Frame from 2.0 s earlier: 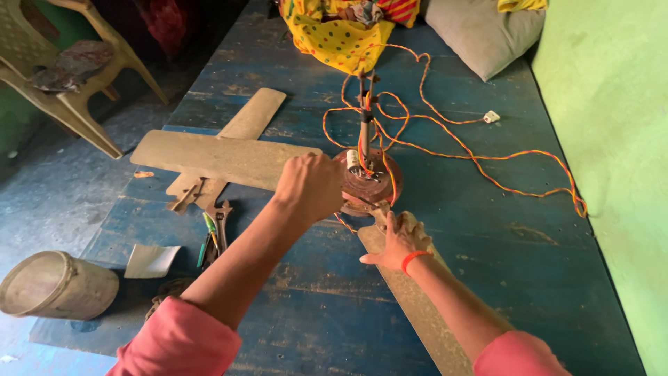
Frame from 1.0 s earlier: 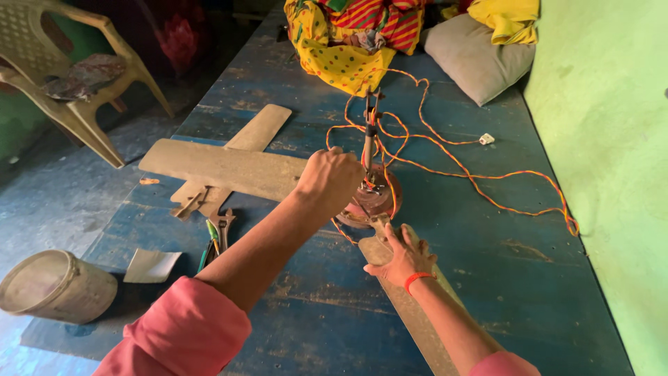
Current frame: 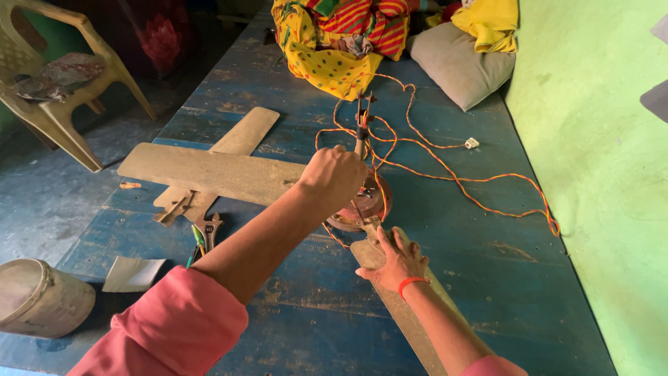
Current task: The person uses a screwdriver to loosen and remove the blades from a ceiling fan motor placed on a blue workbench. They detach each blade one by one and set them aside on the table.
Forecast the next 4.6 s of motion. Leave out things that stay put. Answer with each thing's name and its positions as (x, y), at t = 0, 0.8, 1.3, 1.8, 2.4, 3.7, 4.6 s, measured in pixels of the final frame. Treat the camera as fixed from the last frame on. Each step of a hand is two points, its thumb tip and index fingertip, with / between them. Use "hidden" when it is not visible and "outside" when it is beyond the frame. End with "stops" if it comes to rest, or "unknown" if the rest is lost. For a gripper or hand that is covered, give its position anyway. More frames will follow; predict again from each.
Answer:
left hand: (348, 181)/(349, 176) (369, 165)/(370, 166) (369, 167)/(374, 162) (353, 171)/(357, 162) (365, 172)/(369, 163) (354, 191)/(363, 176) (356, 199)/(366, 182)
right hand: (358, 276)/(379, 227) (362, 284)/(381, 230) (361, 286)/(380, 231) (366, 278)/(394, 225) (396, 253)/(417, 254) (393, 259)/(419, 248) (394, 259)/(415, 256)

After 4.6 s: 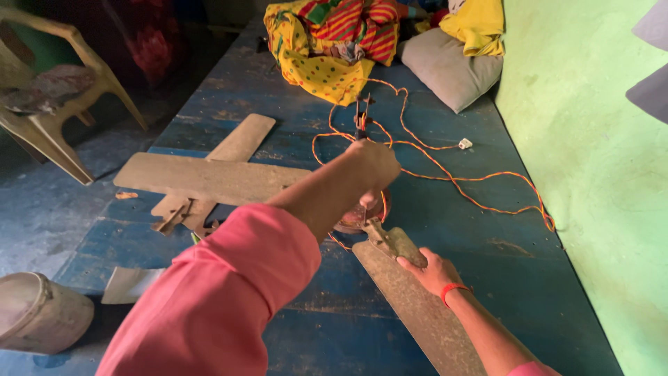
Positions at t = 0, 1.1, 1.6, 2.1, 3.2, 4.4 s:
left hand: (361, 200)/(371, 183) (351, 188)/(363, 178) (368, 186)/(374, 174) (374, 182)/(379, 174) (369, 187)/(373, 173) (350, 192)/(358, 173)
right hand: (399, 260)/(418, 256) (401, 261)/(417, 261) (400, 261)/(419, 255) (402, 261)/(422, 254) (395, 262)/(416, 246) (382, 300)/(409, 238)

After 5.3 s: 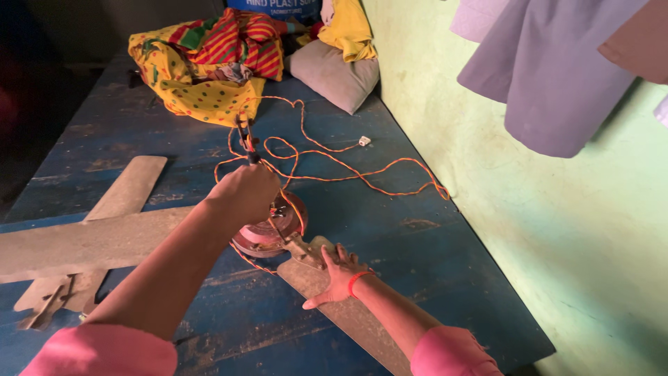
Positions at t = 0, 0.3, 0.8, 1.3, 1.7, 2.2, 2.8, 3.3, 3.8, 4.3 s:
left hand: (257, 207)/(262, 199) (255, 206)/(260, 197) (260, 206)/(264, 196) (267, 216)/(272, 197) (263, 212)/(268, 195) (250, 213)/(256, 202) (255, 214)/(261, 196) (258, 218)/(260, 203) (253, 206)/(262, 196) (263, 214)/(265, 200)

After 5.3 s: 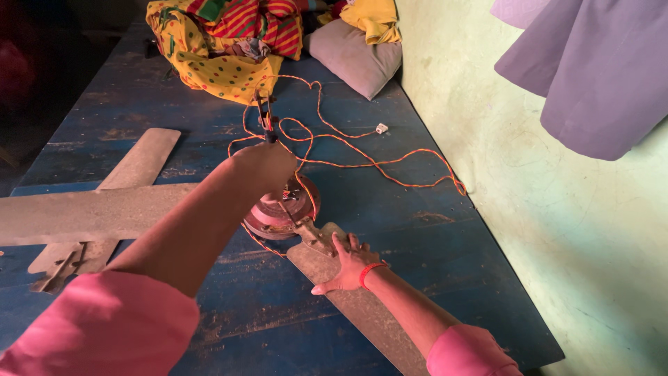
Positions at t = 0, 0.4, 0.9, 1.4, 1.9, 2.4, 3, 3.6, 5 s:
left hand: (268, 195)/(274, 187) (275, 188)/(280, 180) (263, 192)/(267, 184) (278, 180)/(275, 177) (266, 198)/(270, 185) (276, 192)/(277, 181) (271, 191)/(277, 180) (276, 196)/(280, 183) (263, 191)/(268, 183)

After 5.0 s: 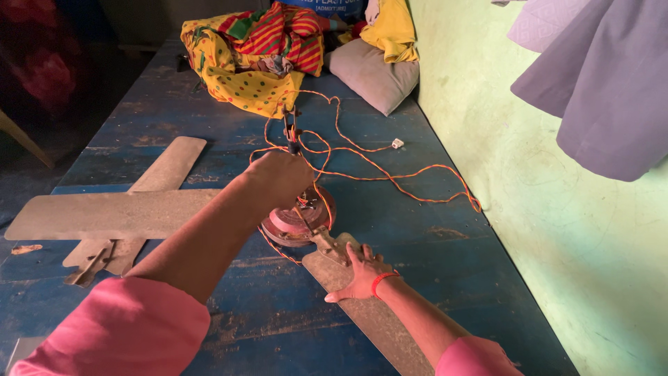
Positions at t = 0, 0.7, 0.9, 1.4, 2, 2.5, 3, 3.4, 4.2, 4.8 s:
left hand: (282, 198)/(287, 189) (295, 204)/(298, 191) (300, 189)/(302, 187) (297, 187)/(298, 182) (299, 185)/(301, 184) (307, 191)/(304, 185) (302, 186)/(300, 186) (301, 185)/(306, 175) (307, 192)/(310, 187) (316, 215)/(320, 208)

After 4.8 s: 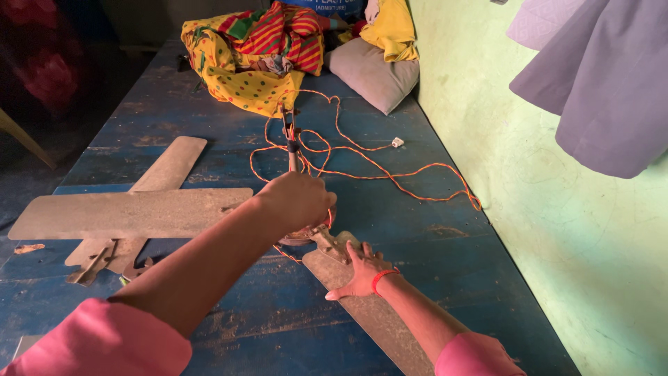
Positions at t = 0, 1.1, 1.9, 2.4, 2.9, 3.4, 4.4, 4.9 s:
black-handled screwdriver: hidden (256, 223) (242, 276) (244, 270) stops
left hand: (314, 214)/(318, 208) (253, 225)/(243, 222) (222, 277)/(228, 269) (252, 282)/(263, 273) (279, 282)/(262, 263) (280, 274)/(254, 258) stops
right hand: (330, 302)/(350, 241) (331, 301)/(352, 241) (330, 299)/(352, 241) (330, 297)/(352, 237) (331, 258)/(349, 234) (319, 228)/(324, 225) stops

